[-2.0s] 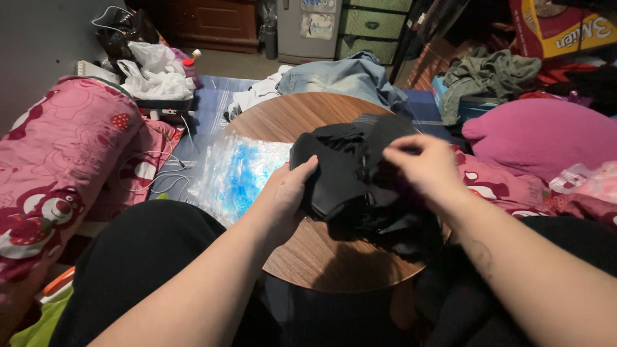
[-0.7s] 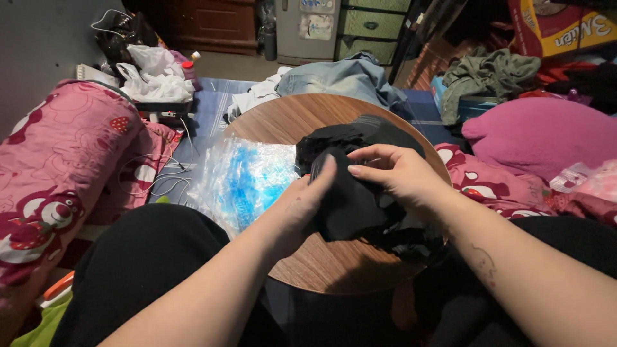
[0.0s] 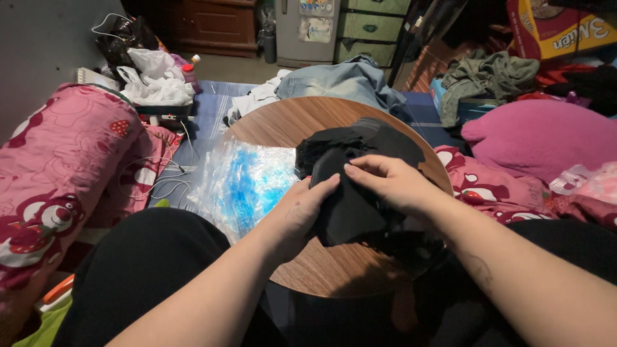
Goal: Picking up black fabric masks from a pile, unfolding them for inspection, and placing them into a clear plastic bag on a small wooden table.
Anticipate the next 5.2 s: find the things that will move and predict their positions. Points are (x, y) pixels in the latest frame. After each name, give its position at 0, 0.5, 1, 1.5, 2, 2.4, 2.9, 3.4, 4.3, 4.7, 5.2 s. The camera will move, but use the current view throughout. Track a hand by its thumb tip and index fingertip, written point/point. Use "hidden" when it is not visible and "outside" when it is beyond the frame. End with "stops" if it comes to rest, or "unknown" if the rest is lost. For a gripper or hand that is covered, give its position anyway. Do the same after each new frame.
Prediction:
stack of black fabric masks: (347, 204) (329, 180) (327, 182) (330, 183) (328, 182) (325, 186) (338, 201) (348, 203) (348, 203) (348, 202) (356, 202)
black fabric mask: hidden hidden (387, 171) (387, 171) (387, 150) (401, 110) (351, 196) (349, 201) (350, 203) hidden hidden
left hand: (348, 168)/(345, 186) (319, 153)/(326, 169) (324, 154)/(326, 172) (328, 154)/(326, 174) (322, 156)/(321, 174) (322, 160)/(317, 178) (353, 169)/(351, 188) (313, 150)/(345, 183) (354, 174)/(347, 185) (361, 176)/(350, 184) (294, 196)/(276, 203)
right hand: (343, 172)/(343, 167) (377, 143)/(375, 158) (390, 159)/(406, 159) (368, 171)/(377, 167) (389, 133)/(400, 132) (423, 117)/(449, 102) (355, 176)/(357, 157) (347, 177)/(345, 155) (351, 171)/(346, 174) (365, 153)/(355, 169) (355, 179)/(363, 182)

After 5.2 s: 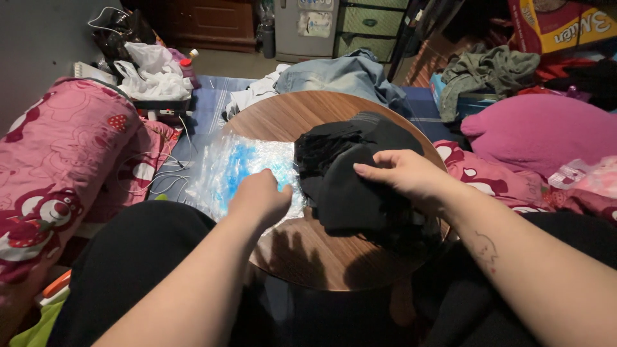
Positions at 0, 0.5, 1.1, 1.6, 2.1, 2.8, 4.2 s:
stack of black fabric masks: (353, 195) (354, 195) (354, 193) (354, 196) (356, 196) (356, 193) (331, 218)
clear plastic bag with blue print: (241, 172) (241, 172) (241, 172) (262, 175) (268, 178) (291, 176) (287, 204)
left hand: (291, 189)/(273, 197) (274, 201)/(260, 202) (251, 199)/(245, 185) (247, 216)/(226, 176) (242, 222)/(213, 181) (261, 203)/(251, 136) (300, 203)/(308, 198)
right hand: (352, 172)/(360, 175) (352, 171)/(361, 175) (353, 173)/(360, 176) (356, 175)/(363, 179) (357, 176)/(365, 179) (356, 172)/(364, 174) (328, 212)/(329, 198)

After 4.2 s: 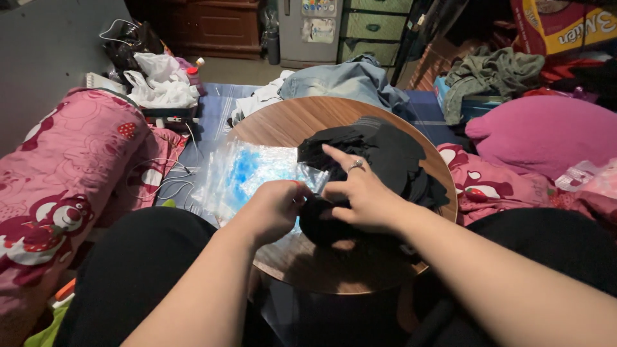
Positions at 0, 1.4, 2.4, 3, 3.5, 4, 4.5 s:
stack of black fabric masks: (333, 222) (340, 191) (335, 222) (345, 203) (350, 201) (350, 200) (344, 194)
clear plastic bag with blue print: (284, 207) (275, 211) (300, 195) (337, 190) (339, 192) (341, 191) (339, 185)
left hand: (302, 206)/(310, 202) (295, 164)/(284, 169) (311, 171)/(303, 182) (323, 171)/(329, 170) (327, 172)/(336, 170) (325, 167)/(331, 176) (316, 160)/(323, 179)
right hand: (330, 216)/(331, 201) (343, 174)/(348, 168) (330, 202)/(330, 196) (335, 181)/(334, 189) (348, 163)/(345, 170) (343, 172)/(350, 180) (348, 159)/(349, 173)

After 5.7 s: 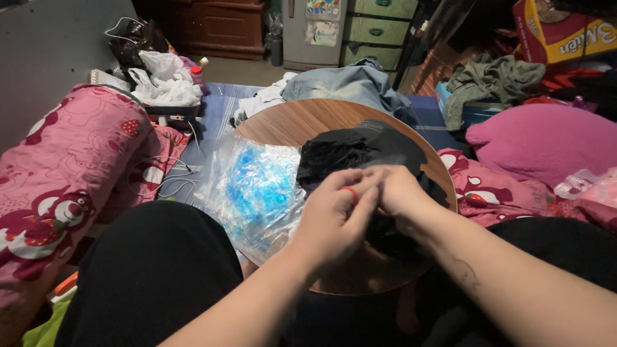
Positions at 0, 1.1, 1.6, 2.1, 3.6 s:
stack of black fabric masks: (381, 227) (346, 187) (340, 192) (328, 175) (310, 145)
clear plastic bag with blue print: (376, 217) (353, 186) (356, 190) (341, 170) (312, 143)
left hand: (375, 195)/(379, 182) (311, 173)/(307, 183) (328, 170)/(322, 181) (308, 155)/(309, 167) (297, 156)/(298, 149)
right hand: (356, 188)/(348, 183) (356, 170)/(355, 159) (342, 185)/(362, 201) (368, 155)/(364, 170) (366, 177)/(347, 164)

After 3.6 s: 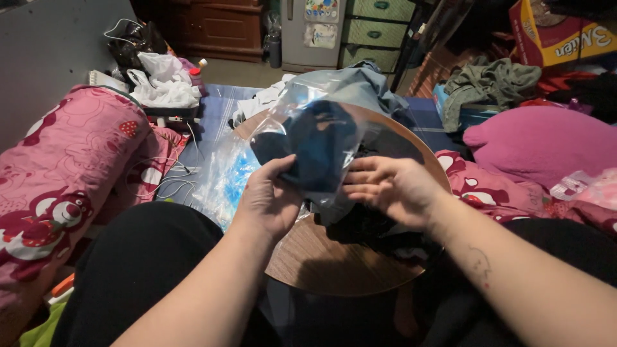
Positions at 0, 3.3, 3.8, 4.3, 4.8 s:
left hand: (298, 157)/(299, 150) (308, 171)/(316, 179) (308, 171)/(316, 178) (295, 184)/(302, 182) (302, 184)/(310, 188)

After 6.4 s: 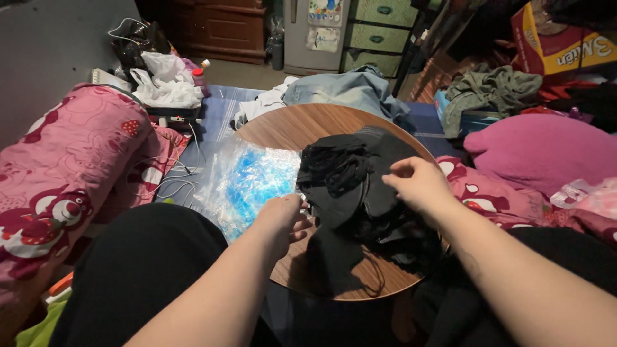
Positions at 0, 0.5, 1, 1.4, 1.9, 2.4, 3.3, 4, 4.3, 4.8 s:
black fabric mask: (333, 258) (323, 275) (326, 234) (341, 208) (333, 199) (328, 198) (325, 199) (339, 213) (344, 215) (344, 214)
black fabric mask: (386, 178) (386, 178) (386, 178) (386, 178) (386, 178) (386, 175) (396, 143) (354, 207) stops
left hand: (300, 204)/(307, 210) (297, 199)/(297, 204) (284, 191)/(288, 197) (351, 168)/(351, 189) (339, 176)/(333, 187) (334, 174)/(329, 186) (327, 177)/(324, 187) (351, 166)/(349, 190) (354, 183)/(352, 195) (352, 181)/(353, 196)
right hand: (386, 180)/(395, 170) (327, 279)/(331, 246) (318, 240)/(326, 237) (337, 202)/(340, 199) (364, 179)/(393, 178) (368, 178)/(378, 174) (415, 126)/(443, 112) (349, 181)/(354, 166) stops

